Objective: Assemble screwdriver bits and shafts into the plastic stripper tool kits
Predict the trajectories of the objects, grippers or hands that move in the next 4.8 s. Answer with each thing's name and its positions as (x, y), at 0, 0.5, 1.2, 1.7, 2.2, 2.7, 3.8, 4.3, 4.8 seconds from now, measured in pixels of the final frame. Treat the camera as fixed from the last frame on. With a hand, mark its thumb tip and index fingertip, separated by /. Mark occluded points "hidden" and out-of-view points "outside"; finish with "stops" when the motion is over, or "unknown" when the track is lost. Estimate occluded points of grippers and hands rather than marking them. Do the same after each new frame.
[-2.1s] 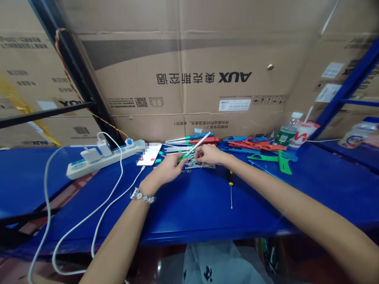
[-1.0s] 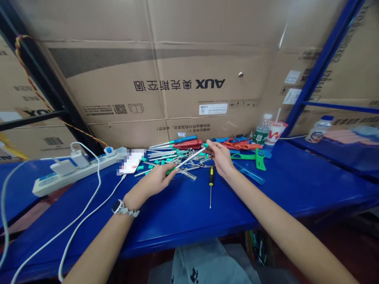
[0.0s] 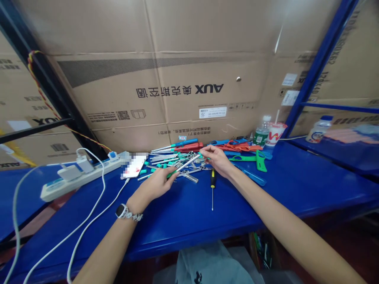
green utility lighter with metal shaft: (174, 173) (174, 172) (174, 170) (173, 171) (174, 171) (174, 171) (182, 169) (183, 169) (188, 166)
small green plastic collar: (201, 154) (202, 156) (201, 154) (201, 156) (200, 155) (201, 154) (183, 167) (185, 165) (191, 161)
left hand: (179, 173)/(176, 180) (179, 174)/(178, 176) (178, 171)/(176, 175) (177, 171)/(176, 173) (179, 171)/(178, 174) (179, 171)/(177, 173) (179, 176)/(182, 158) (183, 174)/(184, 163) (184, 176)/(183, 167)
right hand: (199, 151)/(202, 152) (201, 154)/(203, 153) (199, 150)/(203, 153) (199, 152)/(204, 153) (198, 151)/(203, 153) (200, 148)/(208, 159) (174, 169)/(186, 177) (175, 167)/(184, 176) (188, 153)/(194, 159)

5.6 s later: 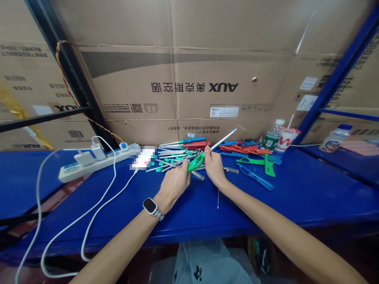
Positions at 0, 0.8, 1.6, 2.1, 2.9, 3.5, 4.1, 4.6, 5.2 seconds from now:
green utility lighter with metal shaft: (200, 159) (203, 154) (181, 186) (183, 186) (183, 186) (183, 186) (183, 186) (177, 187) (175, 187)
small green plastic collar: (206, 153) (203, 142) hidden hidden hidden hidden hidden hidden hidden
black and yellow screwdriver: (219, 192) (219, 192) (219, 192) (220, 178) (185, 147) (190, 158) (192, 155) (209, 150) (208, 152)
left hand: (187, 171)/(187, 167) (184, 166)/(185, 175) (188, 165)/(179, 179) (206, 166)/(196, 175) (189, 165)/(188, 166) (181, 164)/(181, 168) (184, 167)/(182, 169) (191, 190)/(186, 184) (190, 172)/(190, 175)
right hand: (205, 144)/(209, 162) (194, 164)/(196, 159) (183, 192)/(182, 178) (215, 177)/(218, 172) (185, 147)/(190, 139) (185, 160)/(187, 161) (186, 158)/(188, 158) (202, 151)/(204, 154) (201, 151)/(203, 154)

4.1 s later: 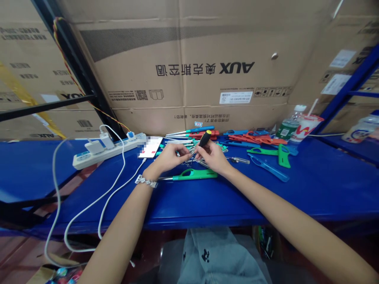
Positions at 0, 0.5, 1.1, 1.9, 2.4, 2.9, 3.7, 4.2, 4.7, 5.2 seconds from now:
black and yellow screwdriver: (203, 143) (221, 137) (221, 138) (215, 139) (219, 140) (215, 140) (211, 143) stops
left hand: (192, 156)/(190, 159) (200, 179)/(194, 173) (199, 162)/(198, 164) (201, 162)/(200, 165) (205, 175)/(202, 171) (204, 175)/(200, 170) (207, 146)/(205, 140) (217, 133)/(220, 133) (216, 131)/(218, 136) (219, 132)/(219, 132)
right hand: (194, 147)/(196, 147) (212, 139)/(213, 142) (211, 139)/(212, 142) (206, 145)/(208, 144) (208, 146)/(210, 145) (205, 147)/(208, 146) (200, 152)/(203, 148) (205, 147)/(207, 152) (204, 149)/(204, 152) (203, 150)/(207, 154)

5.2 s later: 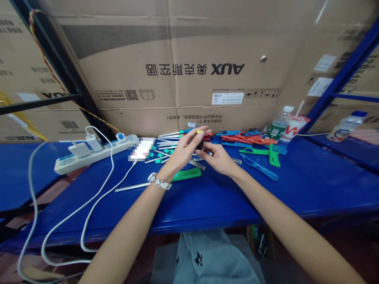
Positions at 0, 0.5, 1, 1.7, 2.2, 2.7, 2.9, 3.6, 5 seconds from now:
green utility lighter with metal shaft: (180, 175) (180, 175) (180, 175) (180, 175) (180, 175) (185, 174) (186, 173) (185, 173) (192, 139)
black and yellow screwdriver: (200, 144) (199, 142) (199, 143) (195, 140) (200, 141) (201, 144) (199, 146) (204, 145) (223, 171)
left hand: (210, 133)/(210, 133) (204, 130)/(204, 133) (207, 132)/(206, 133) (209, 133)/(206, 137) (208, 134)/(207, 135) (196, 169)/(194, 163) (199, 177)/(199, 171) (198, 177)/(196, 170) (178, 144)/(182, 143)
right hand: (194, 151)/(199, 155) (194, 150)/(198, 153) (193, 151)/(199, 154) (190, 154)/(197, 152) (190, 153)/(201, 152) (190, 155)/(195, 151) (188, 153)/(195, 149) (193, 147)/(200, 146) (204, 144)/(200, 139)

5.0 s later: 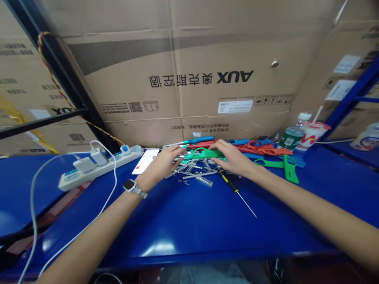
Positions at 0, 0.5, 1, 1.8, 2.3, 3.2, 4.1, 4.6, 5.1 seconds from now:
green utility lighter with metal shaft: (198, 155) (196, 144) (199, 147) stops
blue plastic shell half: (278, 185) (278, 185) (278, 185) (278, 185) (278, 185) (278, 185) (270, 174) (273, 168) (261, 175)
green plastic shell half: (290, 170) (290, 170) (290, 170) (290, 170) (290, 170) (290, 170) (290, 170) (291, 168) (277, 168)
left hand: (184, 158)/(188, 156) (184, 148)/(184, 148) (196, 153)/(196, 155) (190, 153)/(187, 158) (193, 154)/(191, 158) (234, 149)/(235, 147) (254, 172)/(260, 167) (263, 171)/(256, 165) (247, 153)/(249, 149)
right hand: (212, 158)/(207, 152) (209, 147)/(206, 144) (209, 150)/(204, 146) (208, 149)/(207, 149) (208, 150)/(207, 148) (258, 151)/(252, 144) (264, 178)/(264, 174) (289, 165)/(286, 162) (278, 160)/(273, 152)

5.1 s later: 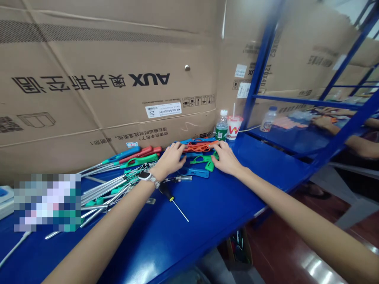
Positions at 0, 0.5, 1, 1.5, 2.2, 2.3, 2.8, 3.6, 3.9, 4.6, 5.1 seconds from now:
orange plastic shell half: hidden (196, 147) (132, 187) (87, 246) (98, 257) (94, 260) (70, 275) stops
orange plastic shell half: hidden hidden (153, 175) (128, 186) (132, 197) (131, 193) (142, 176) (139, 188) (140, 187) (137, 184) (137, 184)
metal and clear lighter mechanism: hidden hidden hidden hidden hidden hidden hidden (94, 199) (89, 200) (113, 223) (115, 222)
left hand: (185, 156)/(188, 151) (189, 151)/(190, 149) (134, 186)/(138, 188) (98, 236)/(108, 234) (114, 247)/(121, 238) (111, 250)/(119, 244) (106, 207)/(117, 201) (90, 204)/(95, 202) (86, 203)/(92, 200) (86, 236)/(80, 249) (102, 236)/(104, 220)
right hand: (212, 156)/(208, 149) (201, 152)/(196, 147) (163, 175)/(152, 174) (128, 180)/(120, 181) (134, 205)/(134, 201) (140, 197)/(139, 198) (150, 183)/(149, 186) (139, 200)/(141, 195) (136, 192)/(134, 191) (129, 223)/(130, 226) (136, 216)/(128, 217)

